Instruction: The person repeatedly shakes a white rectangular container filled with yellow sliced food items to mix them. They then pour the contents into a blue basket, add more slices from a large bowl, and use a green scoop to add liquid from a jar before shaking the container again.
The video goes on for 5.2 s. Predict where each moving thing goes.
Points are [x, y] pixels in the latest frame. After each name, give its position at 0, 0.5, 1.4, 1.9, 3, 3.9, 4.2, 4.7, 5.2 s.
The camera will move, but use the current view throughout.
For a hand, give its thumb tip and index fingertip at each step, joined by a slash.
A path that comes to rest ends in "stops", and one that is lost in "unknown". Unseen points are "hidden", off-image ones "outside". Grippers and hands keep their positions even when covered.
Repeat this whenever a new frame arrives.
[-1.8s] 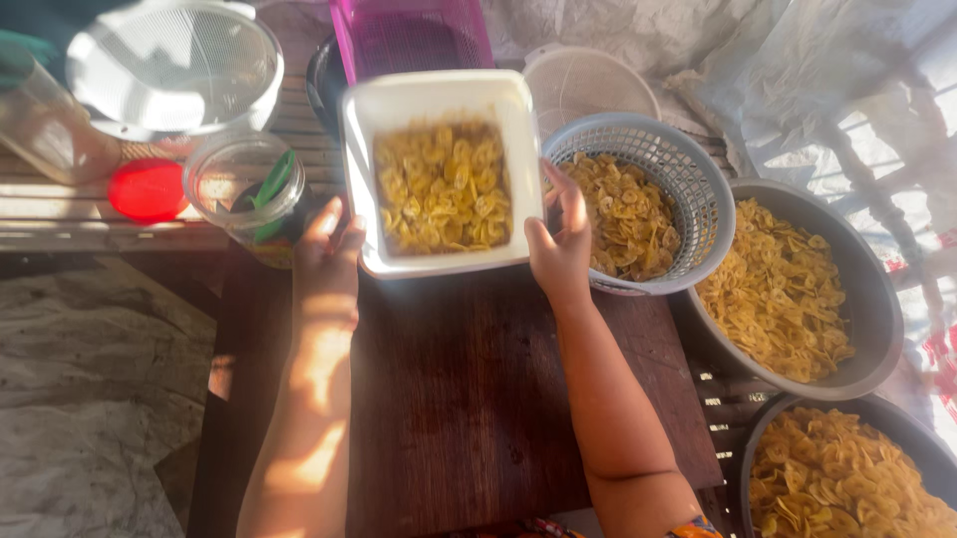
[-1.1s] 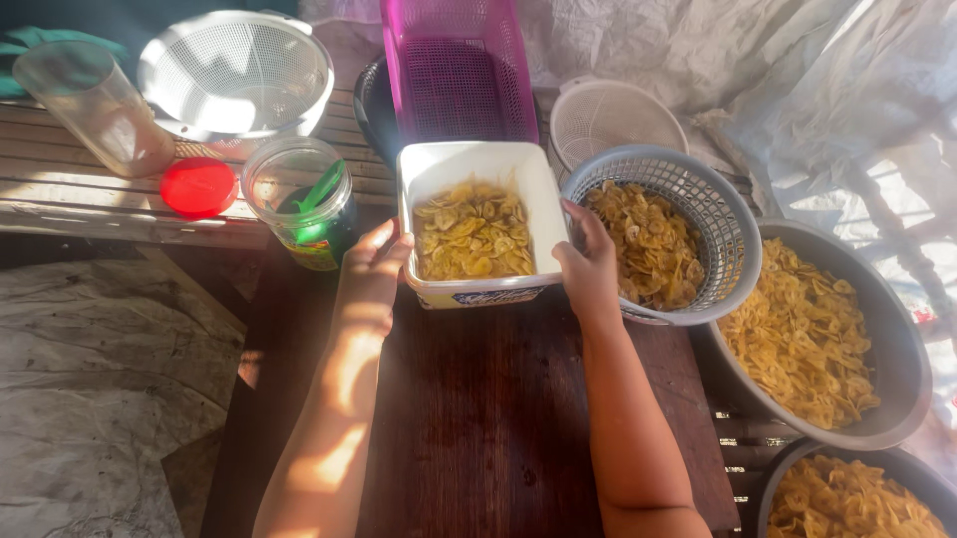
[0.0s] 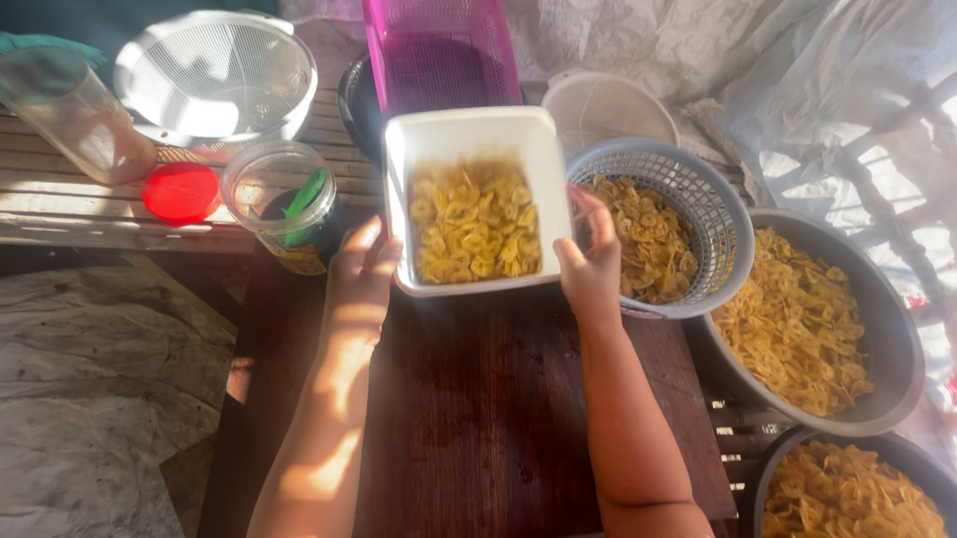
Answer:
white rectangular plastic container of banana chips: [477, 202] [478, 221] [475, 193] [477, 196] [473, 192] [464, 226] [466, 232] [465, 232] [471, 203]
left hand: [397, 238]/[383, 214] [401, 246]/[400, 225] [395, 241]/[381, 214] [395, 243]/[381, 218] [388, 243]/[376, 219] [391, 247]/[387, 226] [391, 245]/[391, 228] [396, 251]/[396, 237] [394, 241]/[394, 219]
right hand: [561, 245]/[570, 190] [558, 252]/[561, 201] [563, 249]/[575, 194] [563, 248]/[576, 193] [557, 250]/[575, 197] [549, 254]/[546, 208] [548, 256]/[549, 208] [548, 259]/[549, 213] [554, 250]/[558, 201]

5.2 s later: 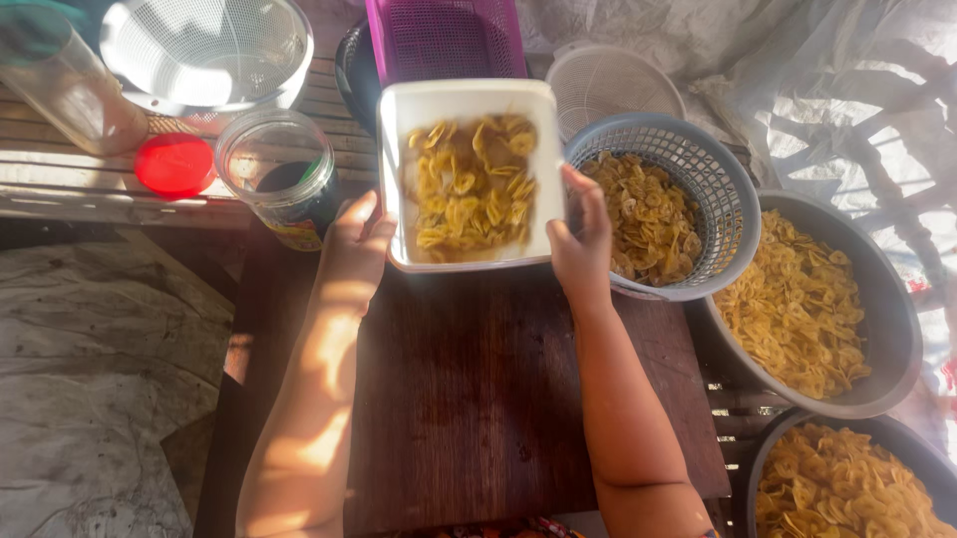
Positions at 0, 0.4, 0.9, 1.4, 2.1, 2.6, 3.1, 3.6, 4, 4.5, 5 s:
white rectangular plastic container of banana chips: [471, 175] [474, 183] [465, 205] [460, 207] [476, 160] [473, 170] [473, 186] [467, 208] [470, 167] [477, 167] [477, 177]
left hand: [392, 212]/[392, 190] [397, 215]/[391, 200] [394, 218]/[389, 194] [390, 217]/[383, 198] [387, 209]/[373, 184] [388, 210]/[378, 187] [392, 213]/[389, 196] [390, 215]/[390, 200] [385, 214]/[381, 197] stops
right hand: [555, 225]/[561, 174] [558, 217]/[567, 164] [549, 230]/[552, 181] [544, 230]/[545, 181] [561, 222]/[578, 163] [559, 226]/[572, 169] [554, 221]/[565, 170] [550, 230]/[550, 182] [558, 227]/[573, 172] [565, 226]/[578, 164] [561, 220]/[573, 164]

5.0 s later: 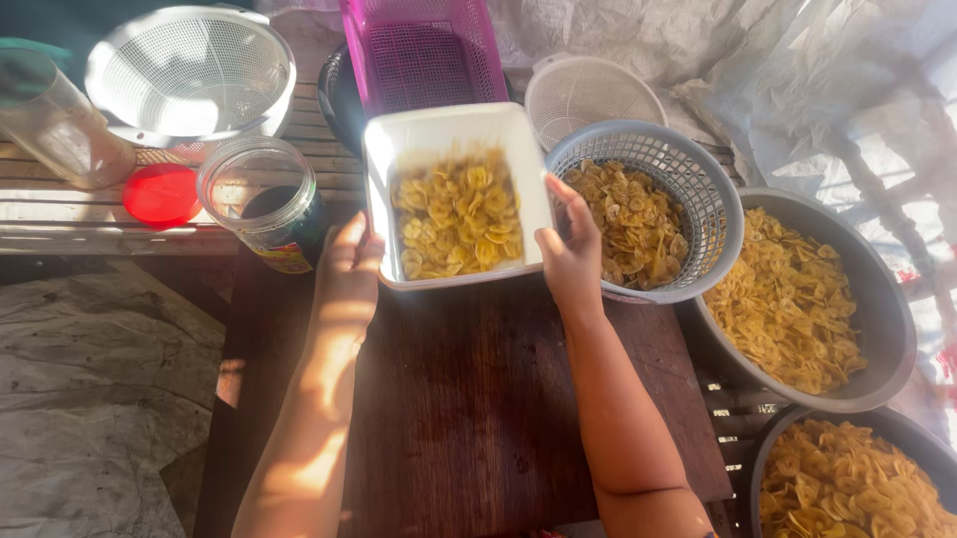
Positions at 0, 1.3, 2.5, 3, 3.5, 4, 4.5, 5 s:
white rectangular plastic container of banana chips: [458, 197] [450, 232] [456, 192] [456, 204] [455, 233] [446, 223] [452, 195] [455, 191]
left hand: [376, 237]/[369, 217] [378, 249]/[376, 231] [376, 243]/[371, 220] [379, 246]/[377, 224] [381, 250]/[388, 234] [374, 248]/[377, 231] [373, 245]/[365, 219] [374, 246]/[367, 224]
right hand: [543, 234]/[550, 180] [532, 243]/[530, 199] [545, 239]/[555, 186] [539, 233]/[546, 183] [536, 247]/[534, 202] [531, 249]/[529, 203] [544, 241]/[550, 190] [543, 242]/[557, 191]

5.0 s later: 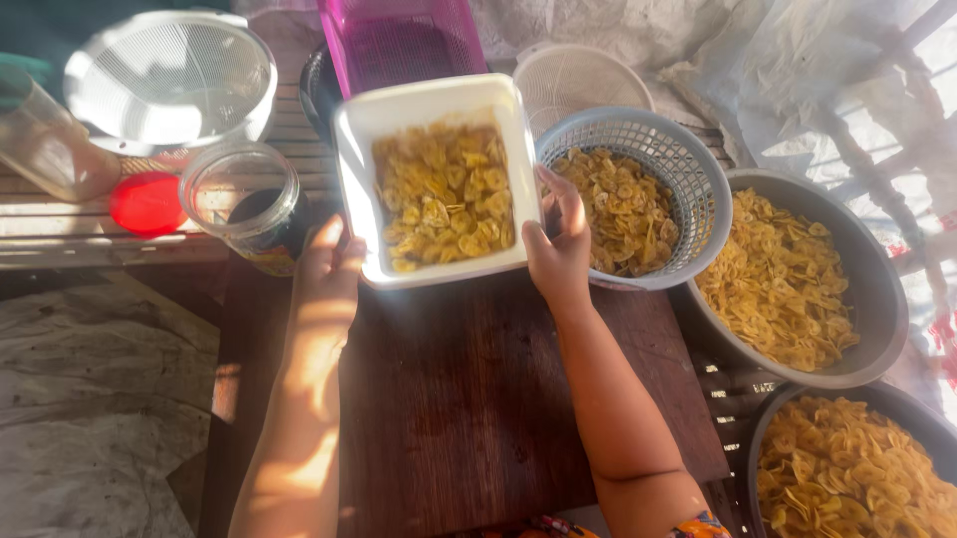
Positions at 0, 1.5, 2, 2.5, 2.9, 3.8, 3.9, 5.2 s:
white rectangular plastic container of banana chips: [438, 181] [434, 208] [434, 179] [436, 179] [430, 202] [436, 215] [437, 187] [435, 218]
right hand: [529, 229]/[540, 176] [522, 231]/[518, 184] [527, 228]/[535, 174] [528, 224]/[536, 172] [516, 231]/[514, 182] [522, 226]/[519, 181] [525, 227]/[530, 177] [520, 229]/[517, 187]

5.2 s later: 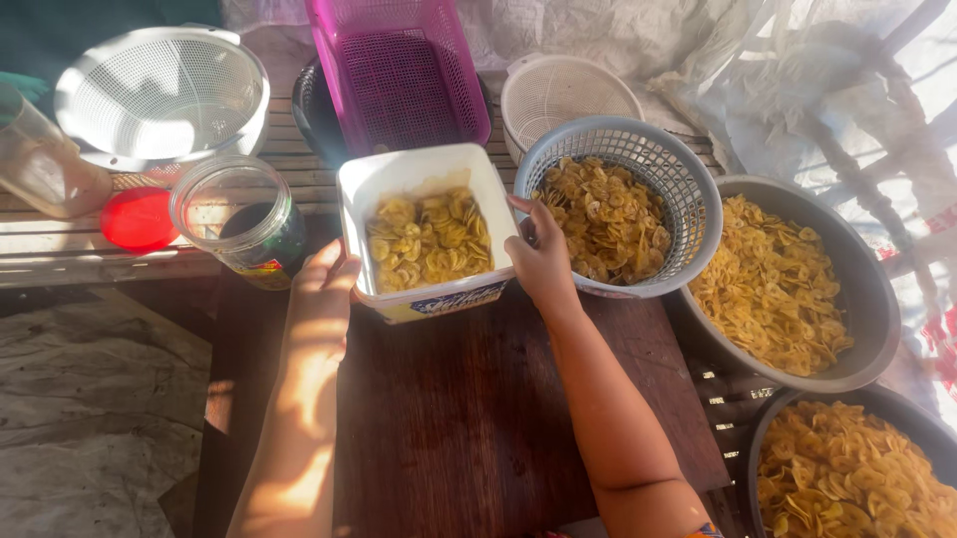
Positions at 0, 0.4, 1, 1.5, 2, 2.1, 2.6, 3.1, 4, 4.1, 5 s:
white rectangular plastic container of banana chips: [428, 233] [423, 194] [426, 207] [426, 188] [434, 199] [425, 199] [428, 190] [427, 199] [420, 194] [421, 233] [425, 215]
left hand: [355, 258]/[358, 239] [347, 253]/[338, 231] [350, 259]/[340, 236] [351, 255]/[338, 230] [359, 257]/[356, 237] [353, 257]/[345, 239] [356, 259]/[343, 232] [353, 256]/[346, 231] [347, 259]/[331, 232] [351, 262]/[352, 239] [354, 258]/[346, 230]
right hand: [512, 242]/[509, 201] [518, 239]/[528, 189] [517, 245]/[518, 196] [522, 238]/[531, 186] [524, 236]/[529, 180] [518, 240]/[519, 188] [523, 241]/[533, 187] [522, 238]/[525, 184] [518, 243]/[526, 190] [507, 249]/[503, 203] [514, 241]/[514, 193]

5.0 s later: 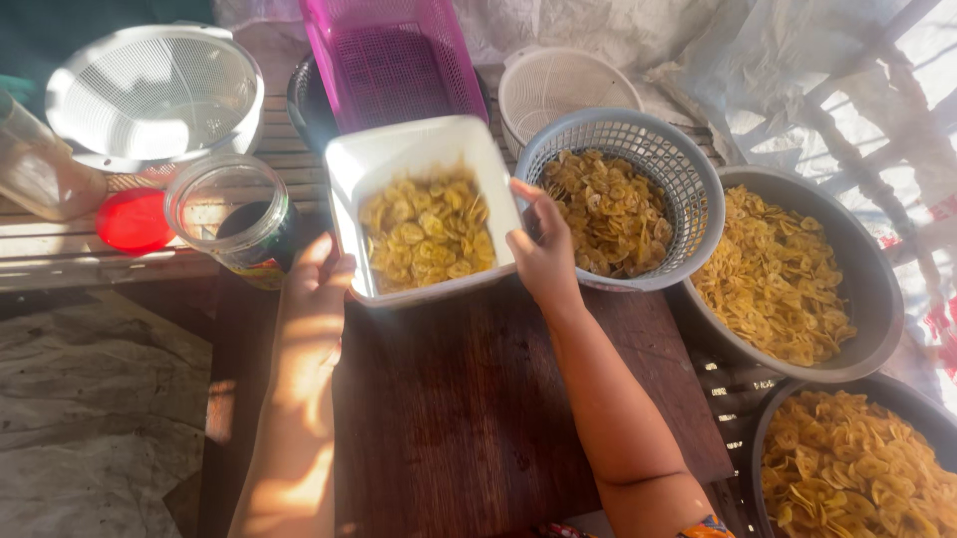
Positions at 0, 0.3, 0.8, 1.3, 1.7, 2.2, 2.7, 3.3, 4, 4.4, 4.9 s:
white rectangular plastic container of banana chips: [423, 211] [421, 204] [424, 223] [423, 239] [417, 190] [427, 208] [427, 226] [429, 196] [426, 234] [429, 195] [431, 208]
left hand: [352, 255]/[344, 226] [347, 255]/[338, 227] [353, 257]/[353, 232] [355, 262]/[355, 239] [340, 251]/[323, 224] [356, 262]/[344, 234] [356, 265]/[353, 245] [354, 259]/[344, 230] [354, 262]/[347, 240] [355, 258]/[344, 235] [358, 259]/[353, 232]

